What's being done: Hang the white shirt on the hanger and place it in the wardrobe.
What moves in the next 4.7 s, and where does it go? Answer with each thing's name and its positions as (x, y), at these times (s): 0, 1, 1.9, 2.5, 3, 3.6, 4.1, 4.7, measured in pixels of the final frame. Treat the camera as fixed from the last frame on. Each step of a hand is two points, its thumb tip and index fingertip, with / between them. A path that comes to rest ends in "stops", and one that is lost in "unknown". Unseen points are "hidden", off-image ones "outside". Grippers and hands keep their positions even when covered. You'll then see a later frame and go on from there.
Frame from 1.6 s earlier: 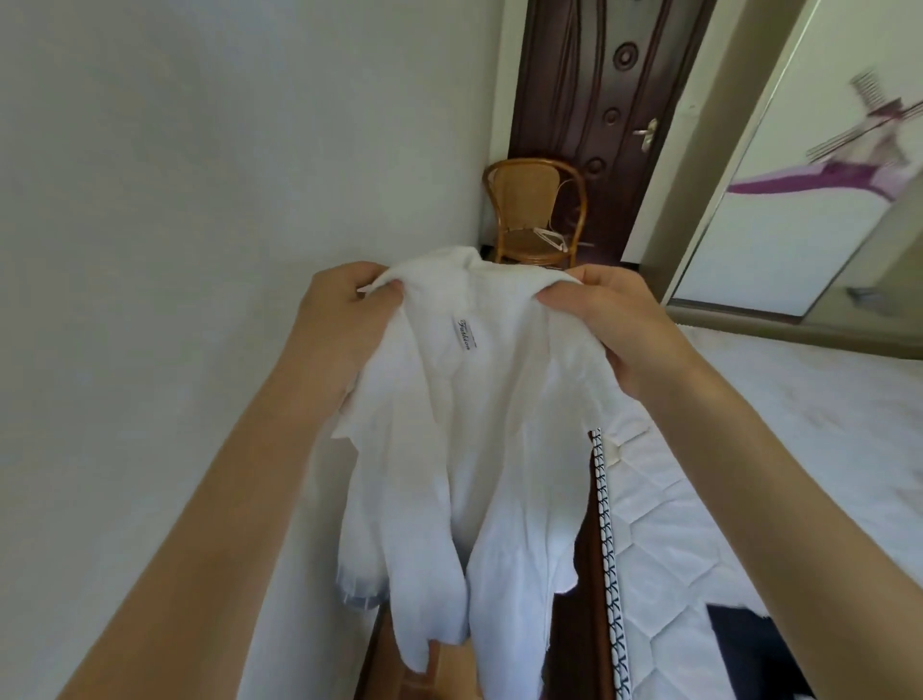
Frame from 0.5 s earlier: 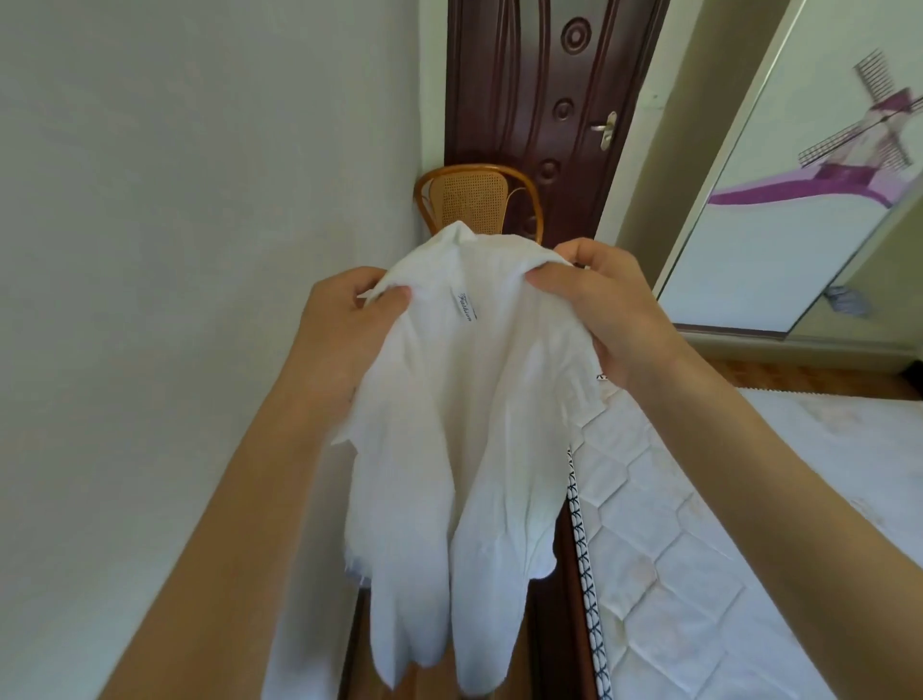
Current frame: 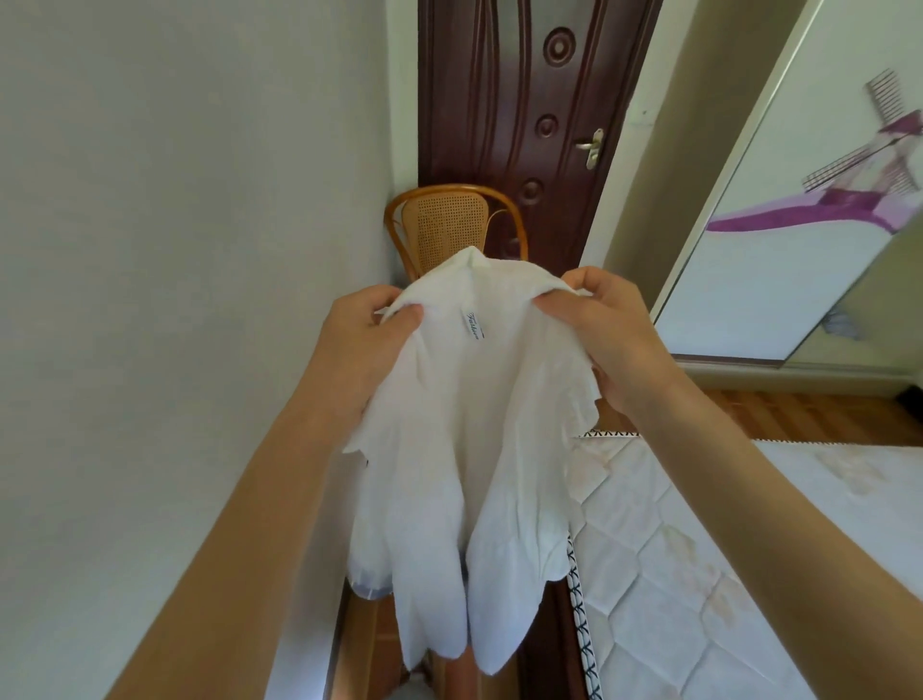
white shirt with blue hem: (469, 440) (511, 232) (483, 189) (472, 203) (469, 229) (462, 254) stops
left hand: (416, 302)/(429, 304) (485, 173)/(490, 174) (465, 151)/(470, 150) (456, 175)/(456, 178) (451, 208)/(450, 212) (447, 236)/(446, 237) (454, 245)/(454, 248) (453, 240)/(453, 242)
right hand: (537, 295)/(551, 300) (549, 190)/(555, 192) (507, 162)/(509, 165) (489, 191)/(490, 196) (485, 223)/(485, 231) (497, 284)/(498, 283) (500, 294)/(501, 297) (499, 275)/(502, 276)

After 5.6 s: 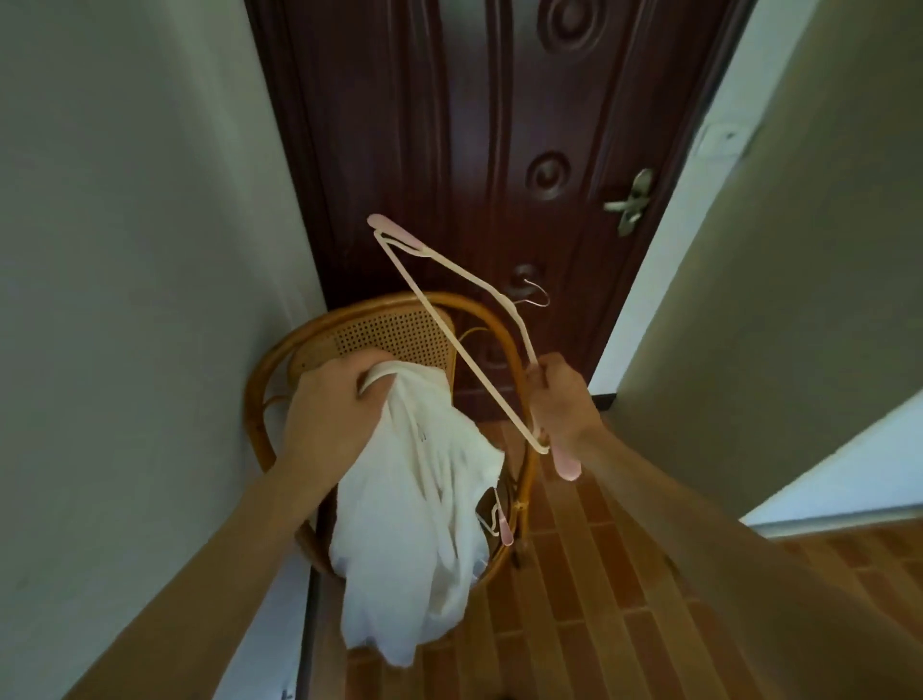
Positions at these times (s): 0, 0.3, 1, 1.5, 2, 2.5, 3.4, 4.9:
white shirt with blue hem: (408, 505) (434, 488) (553, 387) (494, 346) (441, 329) (500, 332) (597, 283) (520, 305)
cream hanger with pink ends: (473, 325) (555, 200) (797, 2) (820, 44) (861, 57) (779, 86) (760, 68) (638, 54)
left hand: (386, 366)/(389, 356) (399, 250)/(419, 244) (482, 108)/(513, 118) (450, 33)/(416, 28) (435, 13)/(415, 9) (500, 6)/(500, 4) outside outside
right hand: (532, 361)/(527, 372) (654, 264)/(635, 277) outside/(922, 59) outside outside outside/(835, 112) (848, 63)/(775, 43) unknown

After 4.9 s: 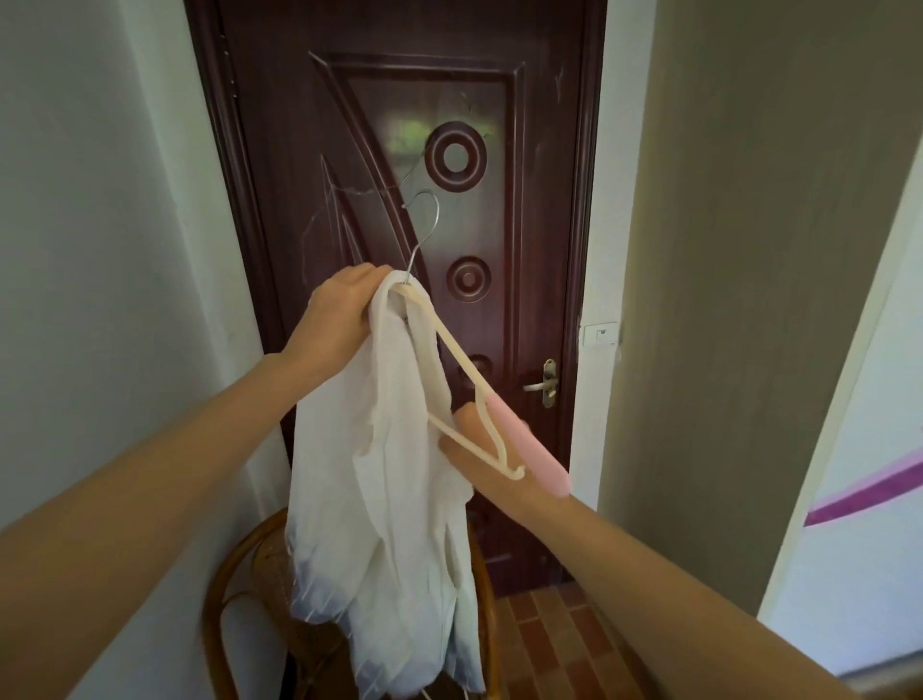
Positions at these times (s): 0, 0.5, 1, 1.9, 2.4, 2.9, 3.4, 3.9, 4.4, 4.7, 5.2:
white shirt with blue hem: (382, 491) (371, 465) (360, 494) (394, 497) (412, 514) (393, 498) (446, 531) (476, 522) (512, 532) (507, 528) (521, 538)
cream hanger with pink ends: (433, 354) (396, 378) (409, 366) (418, 392) (391, 371) (422, 359) (436, 373) (498, 361) (534, 383) (527, 387) (541, 405)
left hand: (391, 304)/(395, 279) (318, 351)/(332, 320) (336, 333)/(351, 301) (329, 404)/(347, 367) (347, 363)/(352, 348) (365, 352)/(384, 325) (387, 360)/(400, 331) (422, 401)/(381, 351) (368, 369)/(375, 368) (352, 331)/(359, 330) (361, 394)/(368, 397)

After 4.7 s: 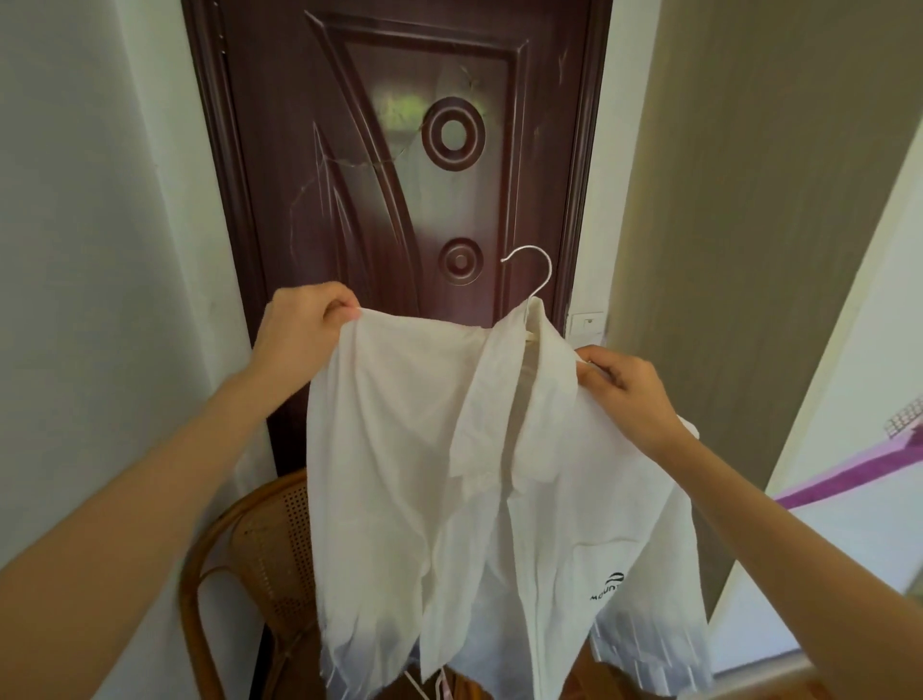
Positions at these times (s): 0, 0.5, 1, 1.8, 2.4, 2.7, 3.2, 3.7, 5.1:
white shirt with blue hem: (498, 505) (512, 515) (520, 509) (481, 505) (481, 509) (479, 512) (478, 530) (501, 520) (447, 512)
cream hanger with pink ends: (522, 368) (537, 386) (566, 364) (518, 374) (519, 346) (524, 357) (532, 390) (552, 363) (435, 352)
left hand: (348, 304)/(354, 304) (354, 369)/(361, 372) (413, 372)/(395, 319) (322, 333)/(334, 341) (344, 354)/(326, 302) (355, 377)/(350, 331) (354, 341)/(362, 354) (296, 356)/(323, 384) (335, 339)/(326, 357)
right hand: (571, 359)/(558, 371) (594, 360)/(578, 365) (622, 350)/(613, 372) (594, 342)/(581, 346) (597, 324)/(578, 327) (602, 330)/(588, 335) (616, 366)/(600, 366) (637, 355)/(616, 355) (572, 373)/(586, 334)

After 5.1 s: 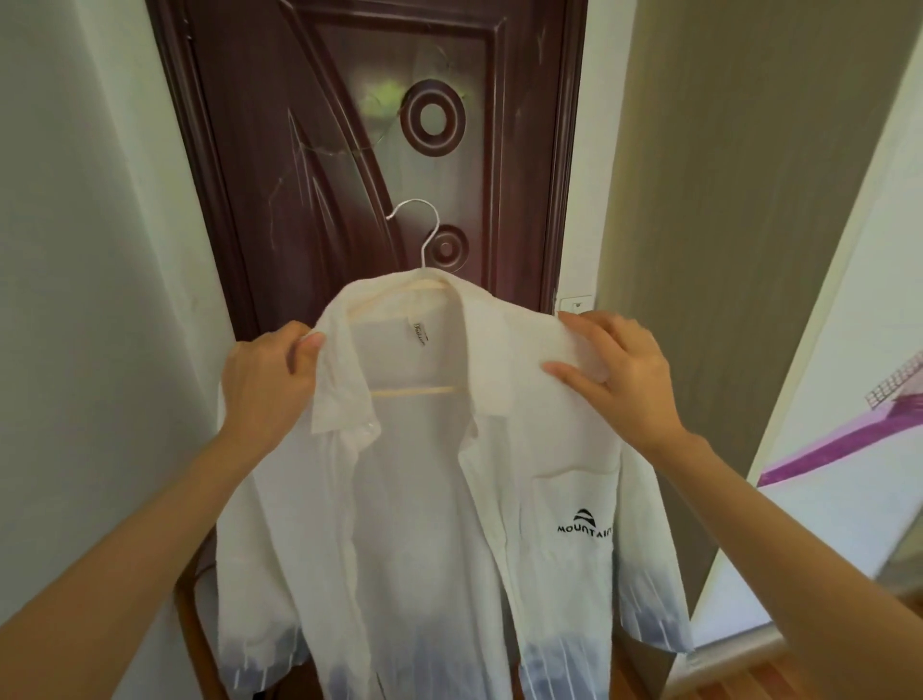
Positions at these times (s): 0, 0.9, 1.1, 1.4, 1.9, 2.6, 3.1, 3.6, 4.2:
white shirt with blue hem: (433, 498) (423, 503) (419, 504) (436, 504) (432, 514) (435, 514) (426, 522) (427, 516) (490, 490)
cream hanger with pink ends: (415, 339) (408, 358) (407, 355) (418, 355) (441, 359) (431, 353) (432, 358) (441, 346) (550, 315)
left hand: (313, 330)/(306, 348) (303, 345)/(304, 363) (308, 344)/(307, 362) (313, 344)/(314, 357) (330, 342)/(327, 356) (317, 338)/(317, 352) (313, 343)/(313, 355) (325, 333)/(324, 351) (428, 288)/(420, 309)
right hand: (553, 355)/(567, 315) (595, 326)/(572, 349) (587, 350)/(574, 345) (595, 334)/(588, 354) (511, 344)/(511, 344) (531, 316)/(530, 341) (542, 330)/(541, 355) (509, 325)/(534, 321) (643, 296)/(677, 310)

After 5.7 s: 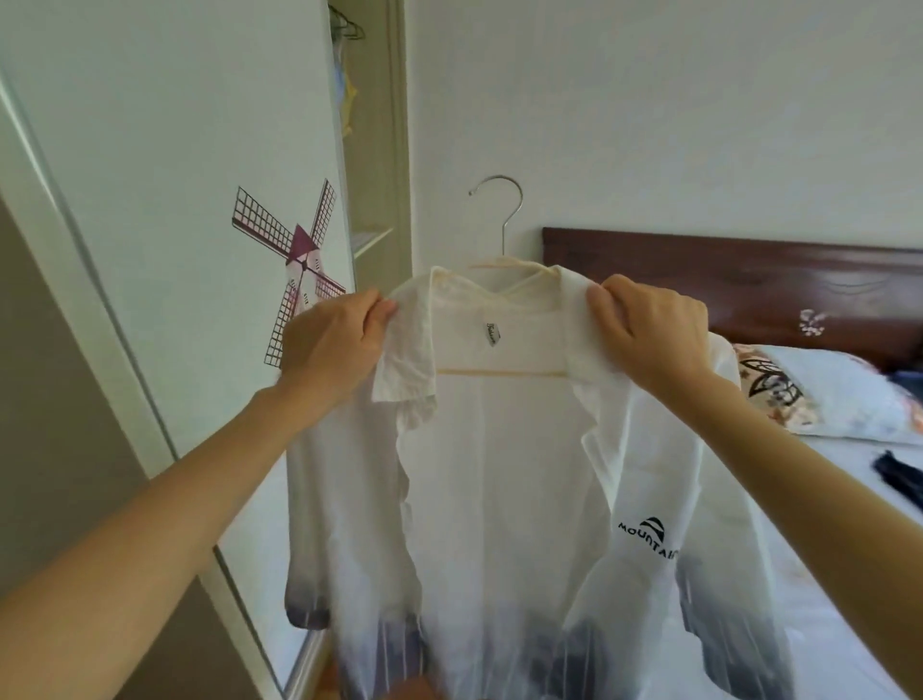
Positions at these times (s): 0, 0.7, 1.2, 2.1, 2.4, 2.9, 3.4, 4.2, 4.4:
white shirt with blue hem: (505, 491) (436, 330) (483, 269) (475, 215) (467, 207) (443, 189) (414, 163) (345, 126) (337, 126)
cream hanger with pink ends: (500, 320) (458, 244) (490, 199) (479, 164) (467, 159) (437, 146) (403, 116) (340, 73) (330, 68)
left hand: (384, 293)/(367, 318) (396, 225)/(386, 245) (442, 184)/(431, 199) (446, 155)/(436, 165) (435, 151)/(426, 161) (413, 138)/(401, 145) (387, 108)/(374, 116) (325, 58)/(311, 63) (312, 53)/(297, 59)
right hand: (603, 286)/(616, 315) (508, 226)/(524, 248) (530, 188)/(540, 203) (508, 157)/(515, 166) (494, 151)/(499, 160) (461, 139)/(462, 146) (424, 111)/(417, 113) (358, 71)/(358, 82) (355, 81)/(354, 89)

